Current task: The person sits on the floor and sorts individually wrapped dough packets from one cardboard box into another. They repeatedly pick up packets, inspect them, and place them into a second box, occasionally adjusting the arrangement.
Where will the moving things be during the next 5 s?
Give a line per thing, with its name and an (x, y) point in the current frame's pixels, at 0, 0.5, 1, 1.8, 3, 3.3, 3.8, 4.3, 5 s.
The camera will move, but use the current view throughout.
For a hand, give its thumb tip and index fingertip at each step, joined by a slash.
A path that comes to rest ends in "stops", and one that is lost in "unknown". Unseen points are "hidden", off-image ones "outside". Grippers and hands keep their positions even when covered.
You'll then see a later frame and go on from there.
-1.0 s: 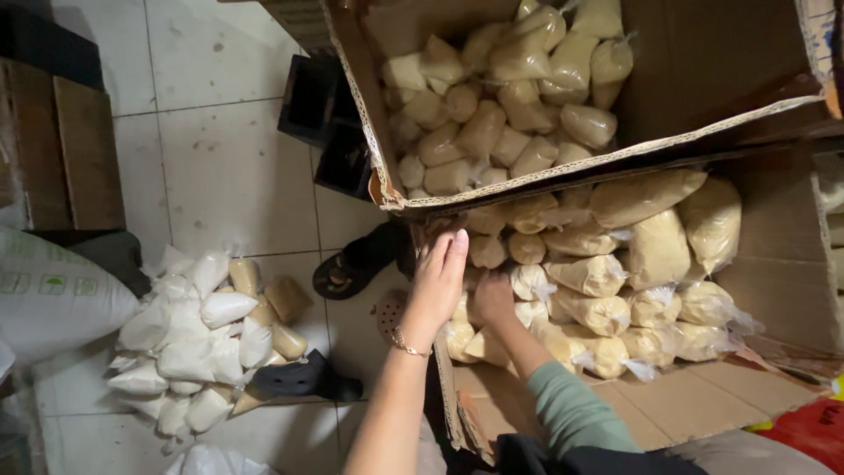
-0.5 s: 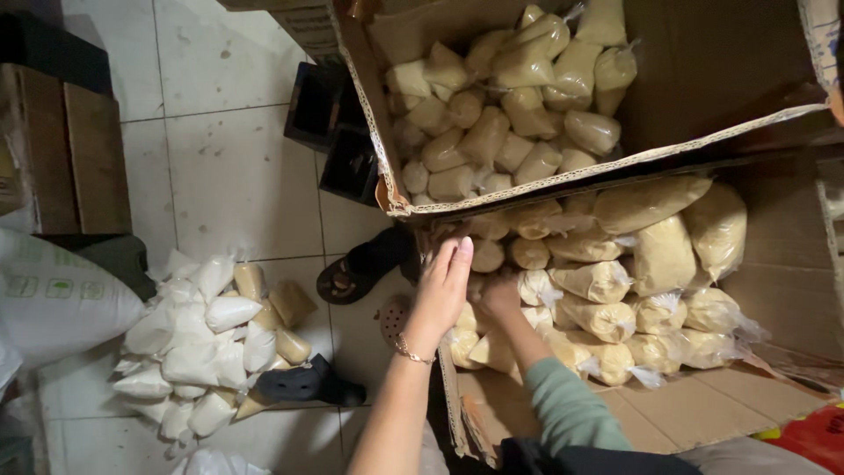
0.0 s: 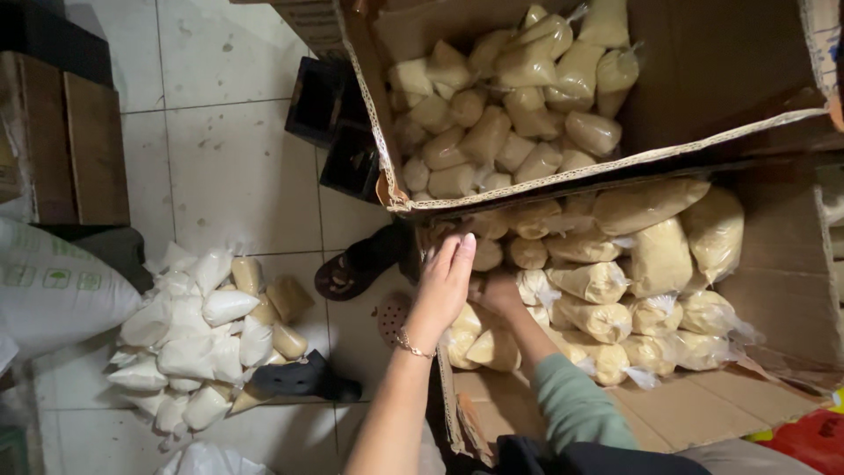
yellow dough packet in knotted clear plastic: hidden hidden hidden hidden (518, 250) (490, 244) (482, 251) stops
left hand: (467, 244)/(469, 241) (470, 243)/(470, 240) (469, 241)/(469, 237) (472, 243)/(469, 237) (520, 268)/(486, 230) (515, 263)/(473, 229) (488, 279)/(455, 234) (484, 282)/(454, 238) (486, 271)/(453, 235)
right hand: (460, 295)/(477, 276) (463, 286)/(470, 281) (455, 274)/(484, 270) (451, 270)/(458, 258) (553, 223)/(519, 225) (525, 229)/(487, 229) (448, 274)/(448, 252) (441, 279)/(434, 252) (495, 309)/(479, 296)

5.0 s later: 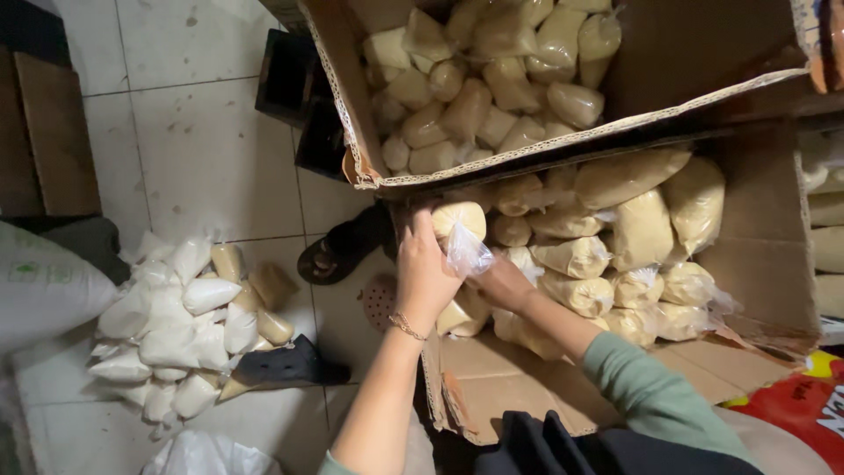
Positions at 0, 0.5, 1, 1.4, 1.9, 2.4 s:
right hand: (481, 287)/(465, 274) (452, 260)/(446, 238) (479, 259)/(483, 251) (436, 270)/(435, 247) (435, 244)/(420, 227) (425, 283)/(425, 264)

